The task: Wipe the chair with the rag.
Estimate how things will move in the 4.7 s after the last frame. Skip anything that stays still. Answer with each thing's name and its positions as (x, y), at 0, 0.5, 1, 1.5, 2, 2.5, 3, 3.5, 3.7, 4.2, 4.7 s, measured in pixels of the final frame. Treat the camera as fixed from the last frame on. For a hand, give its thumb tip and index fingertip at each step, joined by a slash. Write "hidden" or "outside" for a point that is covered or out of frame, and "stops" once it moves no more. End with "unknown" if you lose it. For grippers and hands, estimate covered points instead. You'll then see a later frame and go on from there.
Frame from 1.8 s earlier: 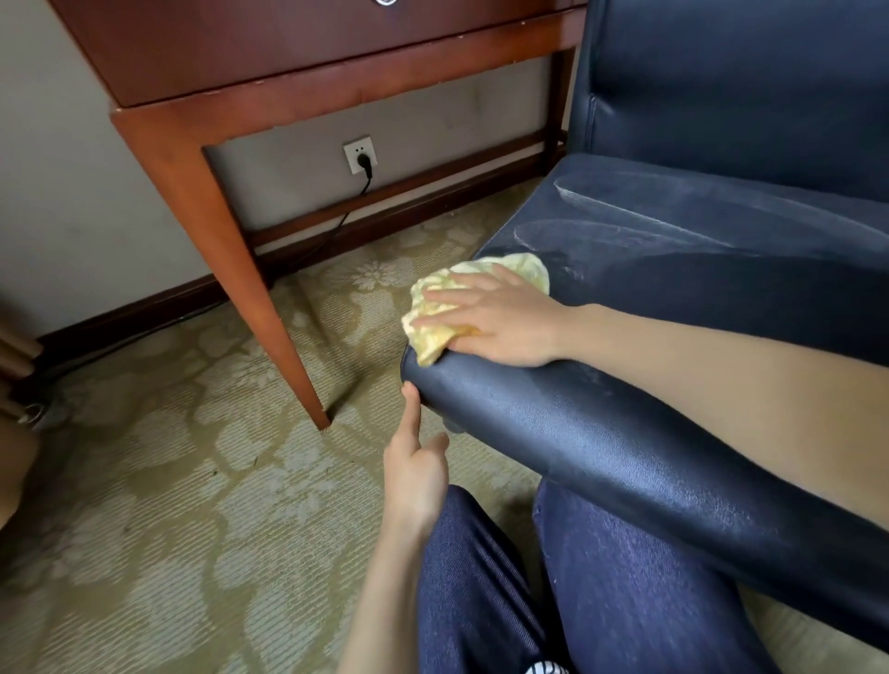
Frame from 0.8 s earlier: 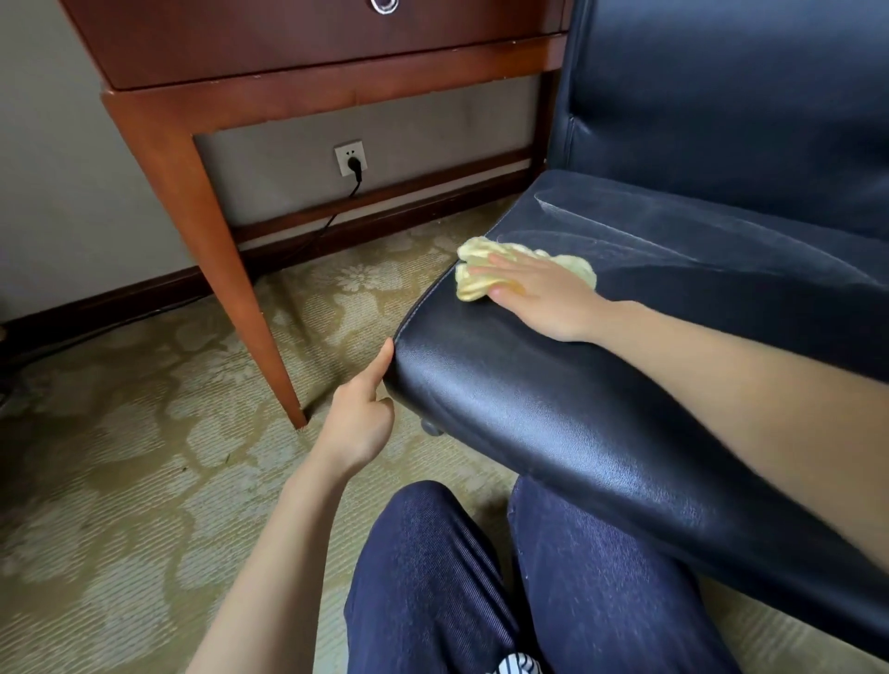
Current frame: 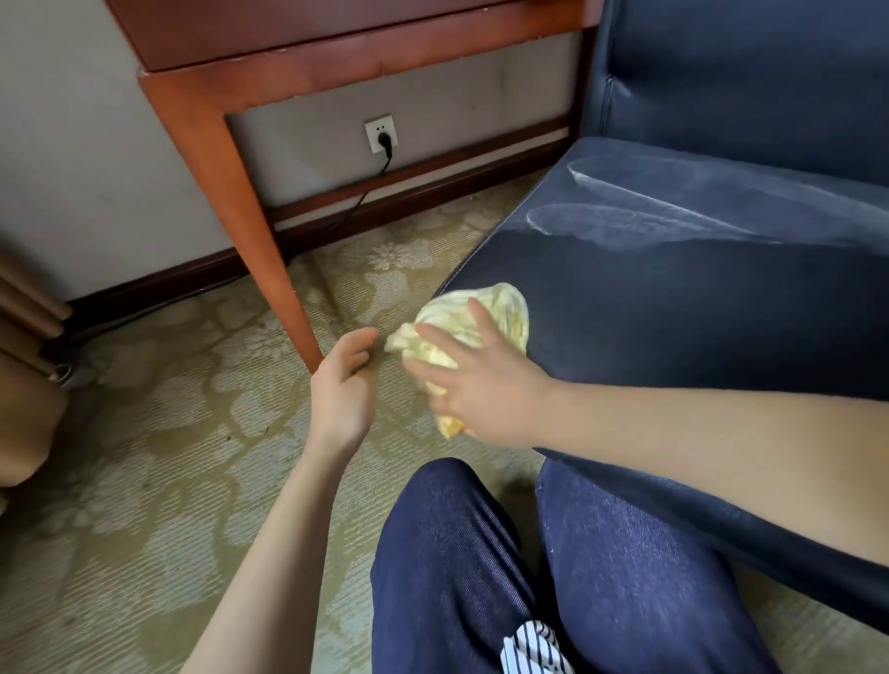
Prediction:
yellow rag: (463, 341) (645, 466) (546, 385) (612, 232) (551, 360) (554, 291) (547, 273) (694, 276) (836, 249) outside outside
black leather swivel chair: (708, 264) (763, 264) (760, 260) (770, 249) (757, 244) (725, 235) (711, 229) (707, 204) (708, 220) (713, 225) (716, 222)
left hand: (359, 367)/(381, 326) (466, 311)/(462, 282) (456, 315)/(459, 281) (469, 318)/(463, 279) (465, 329)/(472, 296) (527, 409)/(532, 362) (572, 378)/(577, 332) (590, 406)/(586, 405) (604, 362)/(552, 400) (699, 308)/(727, 263) (869, 378)/(843, 309)
right hand: (462, 417)/(434, 401) (661, 537)/(625, 520) (567, 423)/(514, 404) (567, 234)/(554, 219) (544, 413)/(498, 381) (549, 317)/(511, 296) (528, 310)/(497, 291) (685, 304)/(648, 278) (814, 278)/(778, 258) (852, 306)/(810, 296) outside

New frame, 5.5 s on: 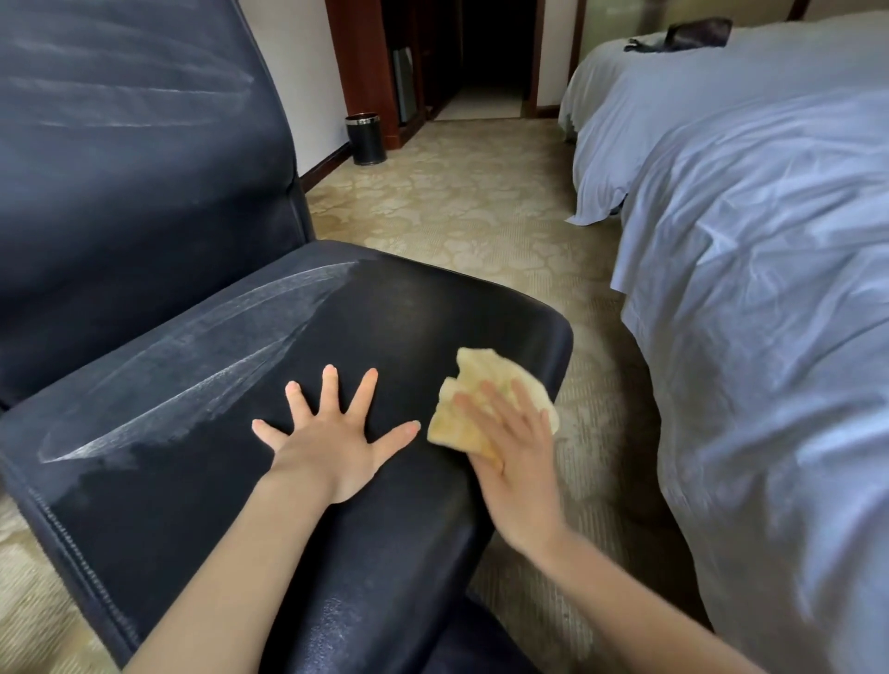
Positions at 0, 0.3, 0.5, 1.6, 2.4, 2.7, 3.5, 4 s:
yellow rag: (489, 403) (506, 432) (537, 363) (434, 305) (227, 475) (263, 411) (96, 464) (223, 452)
black leather swivel chair: (236, 368) (258, 361) (260, 360) (259, 355) (240, 358) (230, 347) (210, 364) (162, 386)
left hand: (410, 422)/(371, 367) (408, 439)/(369, 375) (410, 439)/(370, 374) (405, 446)/(372, 377) (86, 515)/(41, 495) (94, 516)/(64, 505) (92, 523)/(64, 510) (204, 540)/(92, 549)
right hand: (469, 436)/(455, 391) (507, 453)/(493, 410) (528, 386)/(521, 352) (412, 321)/(390, 309) (242, 510)/(176, 504) (275, 424)/(225, 424) (101, 500)/(41, 495) (239, 477)/(185, 472)

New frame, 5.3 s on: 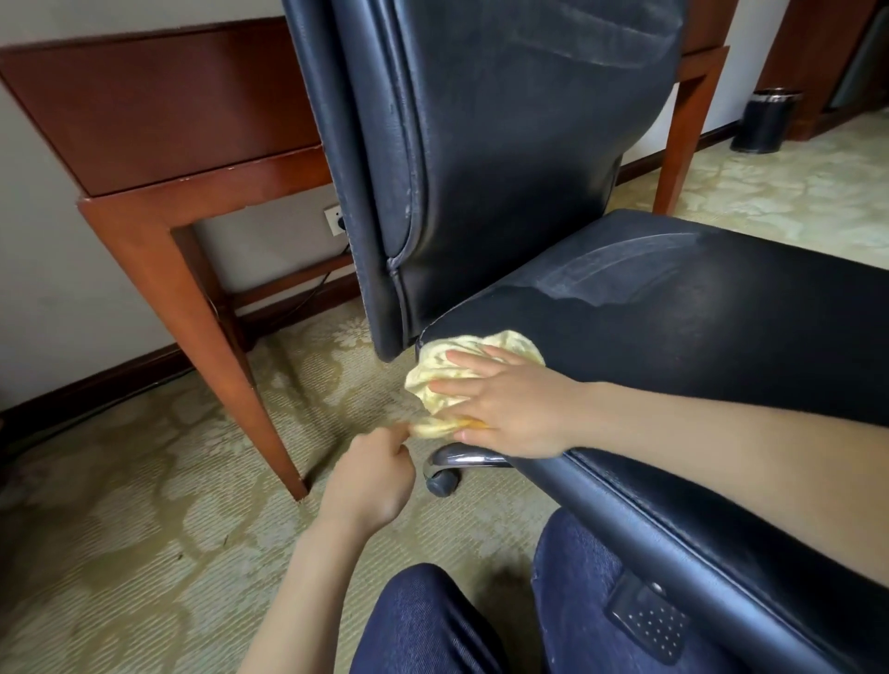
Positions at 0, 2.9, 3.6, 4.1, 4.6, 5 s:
yellow rag: (465, 378) (648, 566) (641, 506) (701, 540) (675, 312) (761, 261)
black leather swivel chair: (583, 306) (615, 333) (617, 332) (613, 322) (593, 305) (597, 286)
left hand: (388, 442)/(422, 419) (508, 384)/(475, 341) (508, 385)/(475, 340) (517, 389)/(483, 344) (529, 351)/(488, 321) (553, 323)/(511, 284)
right hand: (458, 437)/(430, 422) (682, 599)/(639, 597) (688, 562)/(621, 526) (735, 564)/(657, 533) (684, 330)/(648, 310) (734, 267)/(732, 261)

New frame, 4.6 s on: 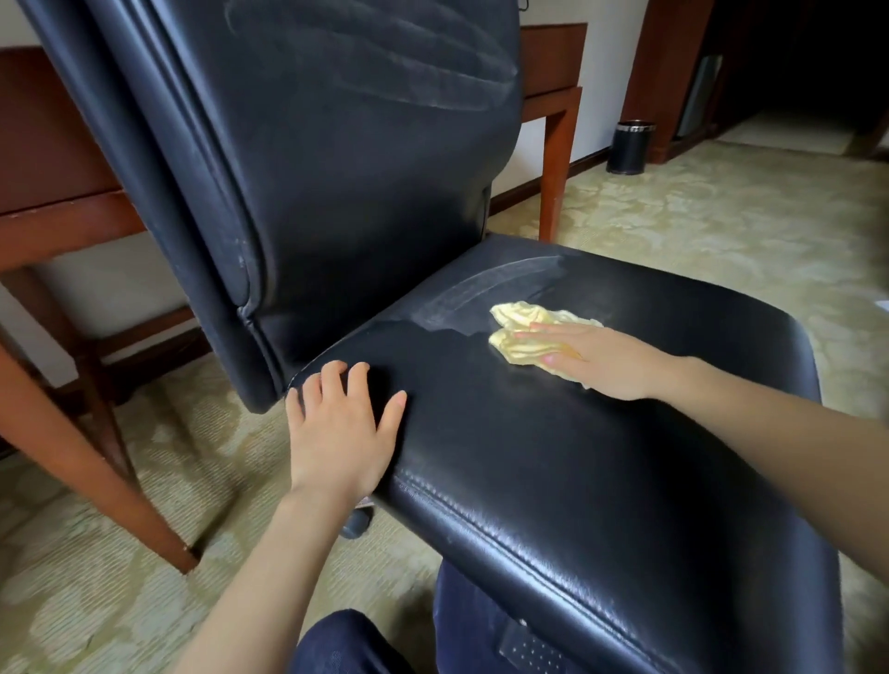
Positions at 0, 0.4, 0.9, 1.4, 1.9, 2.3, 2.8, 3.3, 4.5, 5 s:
yellow rag: (535, 333) (608, 279) (490, 323) (545, 303) (457, 289) (495, 337) (512, 272) (441, 280) (492, 290) (547, 335)
black leather swivel chair: (458, 333) (467, 313) (446, 287) (451, 299) (436, 341) (443, 297) (428, 301) (432, 330) (426, 294) (479, 294)
left hand: (399, 385)/(360, 357) (426, 353)/(386, 315) (425, 352)/(385, 313) (426, 348)/(386, 310) (394, 353)/(386, 331) (379, 374)/(378, 356) (380, 368)/(383, 366) (379, 361)/(382, 346) (367, 347)/(376, 341) (477, 344)/(453, 311)
right hand: (543, 350)/(513, 333) (588, 285)/(588, 279) (482, 345)/(457, 322) (529, 314)/(500, 303) (427, 307)/(409, 296) (499, 362)/(465, 342) (494, 278)/(483, 268) (408, 287)/(385, 298) (482, 309)/(452, 307) unknown

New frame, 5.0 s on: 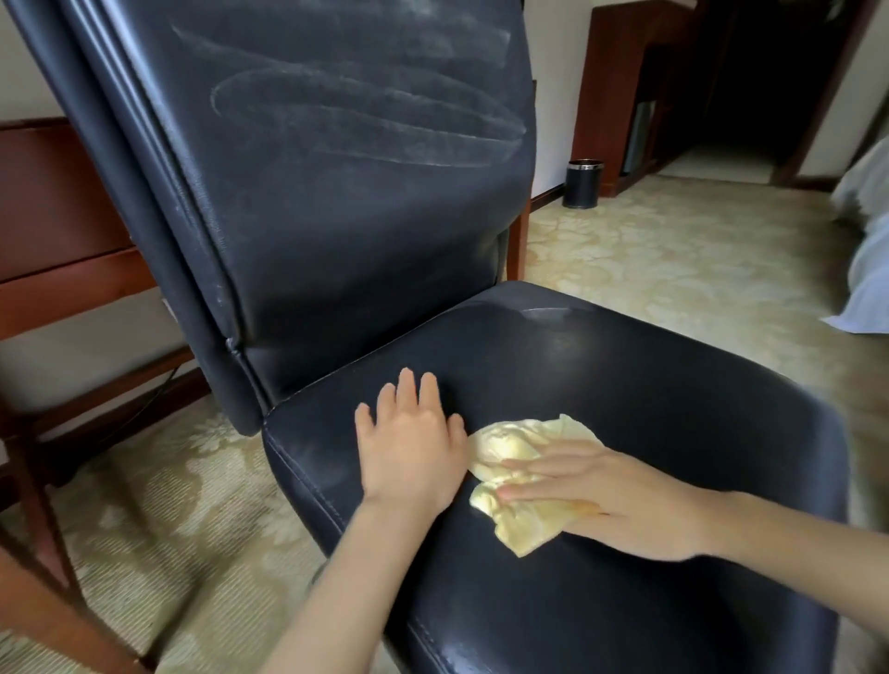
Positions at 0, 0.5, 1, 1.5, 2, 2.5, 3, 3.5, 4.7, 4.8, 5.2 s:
yellow rag: (532, 399) (628, 474) (638, 458) (637, 534) (729, 416) (741, 445) (699, 587) (764, 500) (730, 420) (712, 405) (670, 420)
black leather swivel chair: (458, 361) (474, 363) (480, 366) (524, 359) (553, 352) (565, 376) (616, 388) (644, 417) (648, 420) (643, 416) (602, 401)
left hand: (460, 418)/(431, 380) (601, 516)/(494, 418) (542, 529)/(481, 411) (462, 501)/(471, 396) (590, 460)/(550, 394) (648, 511)/(606, 451) (616, 510)/(593, 453) (610, 547)/(562, 470) (613, 564)/(564, 468) (616, 558)/(564, 466) (606, 547)/(557, 464)

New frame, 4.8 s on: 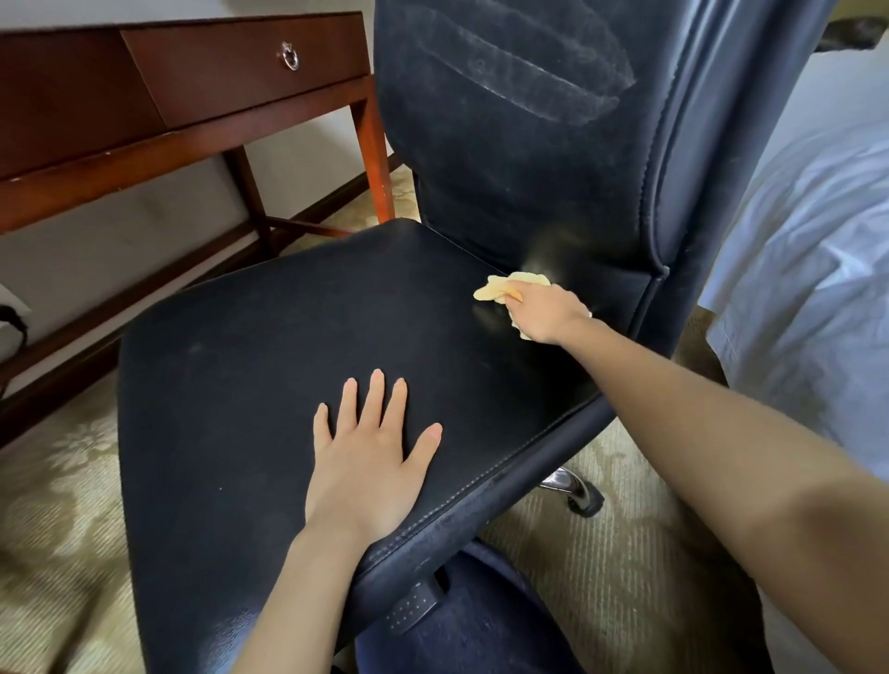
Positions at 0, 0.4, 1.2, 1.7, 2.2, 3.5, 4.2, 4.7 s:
yellow rag: (520, 295) (476, 308) (609, 358) (469, 519) (614, 393) (335, 580) (278, 591) (527, 430)
black leather swivel chair: (444, 306) (413, 301) (451, 314) (458, 323) (457, 328) (410, 383) (401, 381) (438, 334)
left hand: (432, 420)/(396, 365) (426, 414)/(391, 365) (426, 418)/(393, 367) (421, 420)/(390, 369) (413, 416)/(391, 371) (107, 594)/(150, 533) (65, 549)/(101, 498) (405, 411)/(388, 372)
right hand: (509, 294)/(490, 290) (465, 333)/(448, 340) (603, 377)/(594, 342) (484, 549)/(445, 516) (588, 425)/(594, 373) (355, 607)/(269, 628) (342, 610)/(254, 628) (533, 473)/(494, 418)

